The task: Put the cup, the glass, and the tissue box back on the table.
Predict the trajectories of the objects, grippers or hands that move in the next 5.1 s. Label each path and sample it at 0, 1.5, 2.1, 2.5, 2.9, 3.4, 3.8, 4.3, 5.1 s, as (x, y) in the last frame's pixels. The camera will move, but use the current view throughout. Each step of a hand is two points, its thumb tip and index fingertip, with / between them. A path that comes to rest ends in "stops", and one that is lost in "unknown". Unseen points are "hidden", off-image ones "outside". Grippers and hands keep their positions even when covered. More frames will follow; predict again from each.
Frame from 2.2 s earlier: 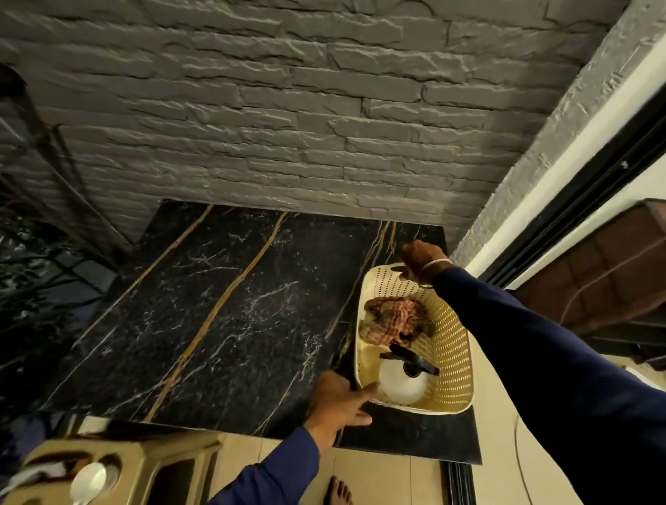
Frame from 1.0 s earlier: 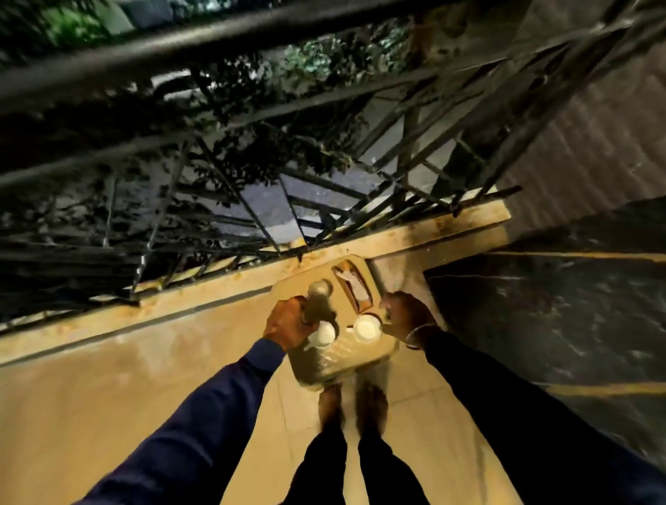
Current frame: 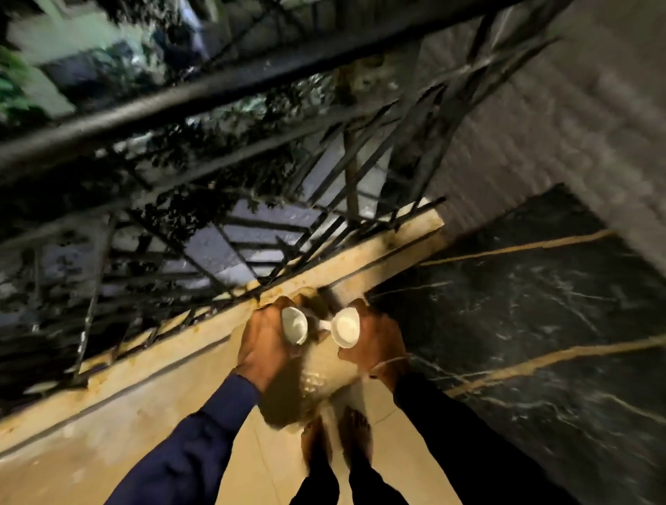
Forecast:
white cup: (295, 326) (651, 266) (652, 266) (645, 260) stops
white cup: (344, 327) outside stops
small clear glass: hidden hidden hidden hidden hidden hidden (281, 313) (377, 261) outside
wooden tissue holder: (314, 310) (314, 310) (314, 310) (314, 310) (314, 310) (305, 307) (310, 295) (435, 273) outside
left hand: (305, 348)/(294, 316) (665, 282)/outside (657, 285)/outside (541, 238)/(561, 210) (330, 279)/(326, 256) (292, 330)/(287, 321) (290, 319)/(286, 306) (383, 286)/(405, 253) outside
right hand: (335, 353)/(349, 308) outside outside (593, 270)/(617, 257) (390, 279)/(387, 275) (305, 328)/(319, 310) (310, 314)/(322, 300) (453, 302)/(469, 277) outside

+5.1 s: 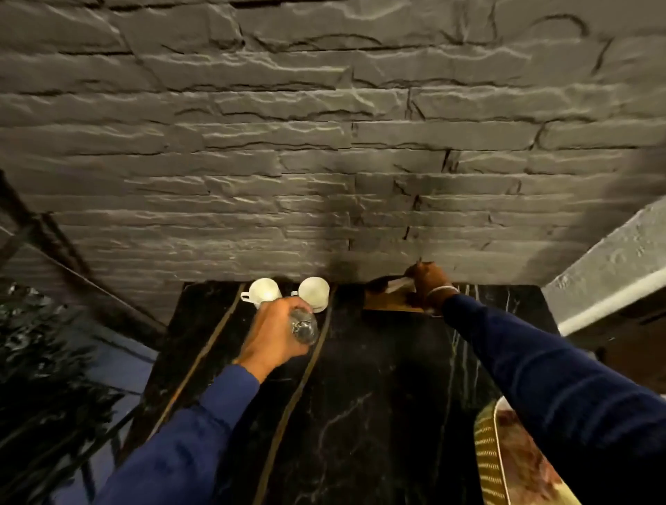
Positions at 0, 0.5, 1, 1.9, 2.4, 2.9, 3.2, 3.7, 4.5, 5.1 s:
cream plastic basket: (515, 458) (515, 458) (515, 458) (515, 458) (515, 458) (562, 496) (539, 481) (324, 459) outside outside
small clear glass: (302, 326) (229, 304) (218, 289) (223, 294) (225, 296) (225, 296) (225, 296) (225, 296) (225, 296) hidden
wooden tissue holder: (395, 295) (384, 299) (377, 298) (387, 299) (387, 299) (387, 299) (387, 299) (387, 299) hidden hidden
left hand: (310, 346)/(311, 315) (237, 326)/(237, 297) (226, 305)/(219, 288) (246, 280)/(238, 255) (485, 404)/(481, 388) (573, 411)/(561, 394) (518, 380)/(515, 382) (197, 500)/(200, 485) outside outside
right hand: (404, 293)/(407, 272) (395, 305)/(394, 283) (386, 313)/(383, 277) (419, 302)/(432, 281) (632, 475)/(650, 465) outside outside (423, 480)/(434, 491) outside outside

